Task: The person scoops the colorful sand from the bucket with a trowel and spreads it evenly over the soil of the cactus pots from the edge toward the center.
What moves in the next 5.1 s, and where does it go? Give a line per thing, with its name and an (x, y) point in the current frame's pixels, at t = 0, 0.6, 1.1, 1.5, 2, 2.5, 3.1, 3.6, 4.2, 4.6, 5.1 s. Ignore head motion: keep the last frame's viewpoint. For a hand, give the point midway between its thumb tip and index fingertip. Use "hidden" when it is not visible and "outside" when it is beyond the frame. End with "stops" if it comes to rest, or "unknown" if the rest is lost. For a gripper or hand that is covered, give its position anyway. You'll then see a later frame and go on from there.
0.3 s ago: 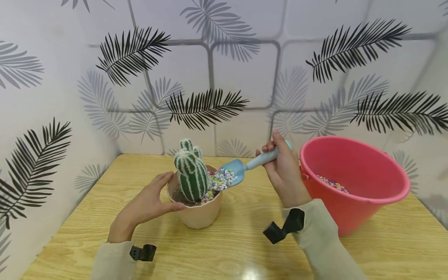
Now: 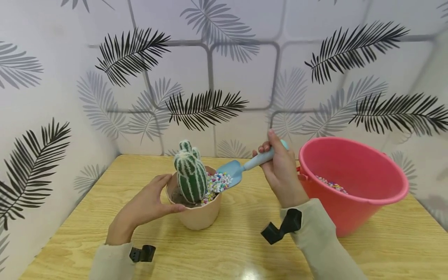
light blue trowel: (244, 167) (243, 167) (242, 164) (241, 156) (234, 162) (239, 164) (247, 161) (260, 159) (283, 163) (301, 163) (332, 154)
left hand: (184, 185) (186, 186) (186, 184) (187, 181) (187, 181) (189, 184) (182, 189) (184, 190) (197, 196) (213, 198) (236, 187)
right hand: (268, 136) (266, 135) (262, 133) (261, 127) (249, 131) (253, 133) (263, 128) (281, 126) (305, 127) (328, 125) (368, 117)

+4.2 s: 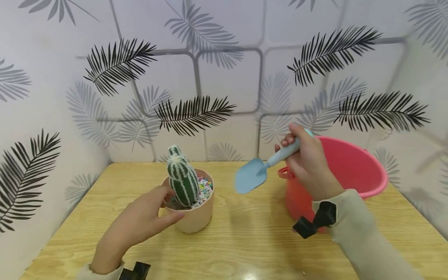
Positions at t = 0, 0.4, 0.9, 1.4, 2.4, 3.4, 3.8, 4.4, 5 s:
light blue trowel: (267, 164) (285, 163) (314, 153) (340, 148) (344, 156) (339, 170) (325, 172) (324, 172) (331, 164)
left hand: (186, 200) (202, 200) (223, 189) (242, 177) (269, 158) (293, 164) stops
right hand: (287, 128) (308, 126) (344, 117) (372, 114) (355, 123) (315, 156) (304, 162) (329, 141) (365, 136)

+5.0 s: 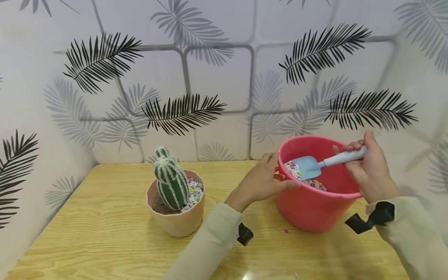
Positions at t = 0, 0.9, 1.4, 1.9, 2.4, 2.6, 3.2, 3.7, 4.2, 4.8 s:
light blue trowel: (323, 164) (328, 158) (330, 156) (333, 150) (333, 151) (333, 151) (327, 153) (314, 154) (297, 156) (278, 158)
left hand: (287, 165) (287, 164) (287, 164) (287, 164) (284, 165) (281, 164) (267, 163) (254, 165) (246, 167) (233, 174)
right hand: (356, 136) (369, 138) (373, 140) (379, 143) (379, 142) (379, 141) (374, 142) (361, 143) (344, 142) (320, 143)

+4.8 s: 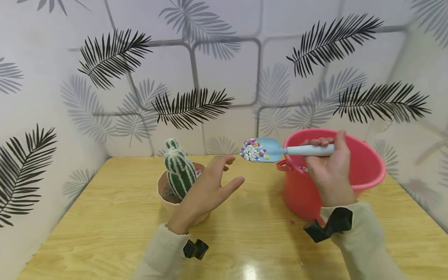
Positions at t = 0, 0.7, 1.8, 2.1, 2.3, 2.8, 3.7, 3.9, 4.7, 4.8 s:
light blue trowel: (285, 151) (263, 154) (243, 168) (238, 171) (238, 174) stops
left hand: (240, 166) (217, 179) (170, 175) (166, 171) (166, 171) (174, 180) (176, 182) stops
right hand: (328, 136) (306, 136) (284, 146) (278, 150) (277, 152) (275, 156) (271, 156) stops

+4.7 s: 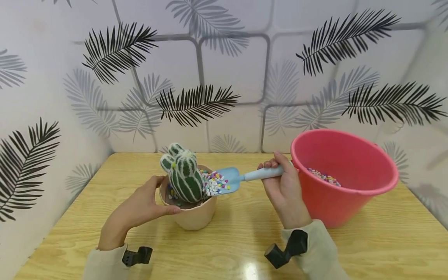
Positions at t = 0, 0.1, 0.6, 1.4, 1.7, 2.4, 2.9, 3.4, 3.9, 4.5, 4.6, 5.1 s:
light blue trowel: (243, 177) (243, 177) (242, 177) (239, 172) (236, 171) (232, 170) (234, 166) (228, 166) stops
left hand: (180, 185) (180, 184) (189, 190) (189, 189) (185, 187) (186, 192) (185, 192) (185, 193) (185, 192) (180, 189) stops
right hand: (275, 155) (275, 155) (273, 153) (264, 142) (259, 139) (250, 138) (247, 133) (242, 133) stops

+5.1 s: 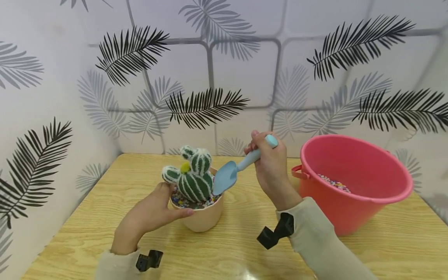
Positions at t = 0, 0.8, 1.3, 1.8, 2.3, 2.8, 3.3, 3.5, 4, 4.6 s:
light blue trowel: (239, 166) (243, 166) (254, 163) (270, 163) (289, 161) (320, 159) (358, 154) (374, 154) (380, 161) (376, 166)
left hand: (191, 189) (183, 192) (180, 199) (193, 197) (210, 201) (242, 185) (269, 173) (277, 168) (300, 165) (316, 162)
right hand: (254, 138) (260, 137) (272, 134) (292, 132) (316, 130) (354, 127) (407, 123) (423, 125) (410, 130) (375, 131)

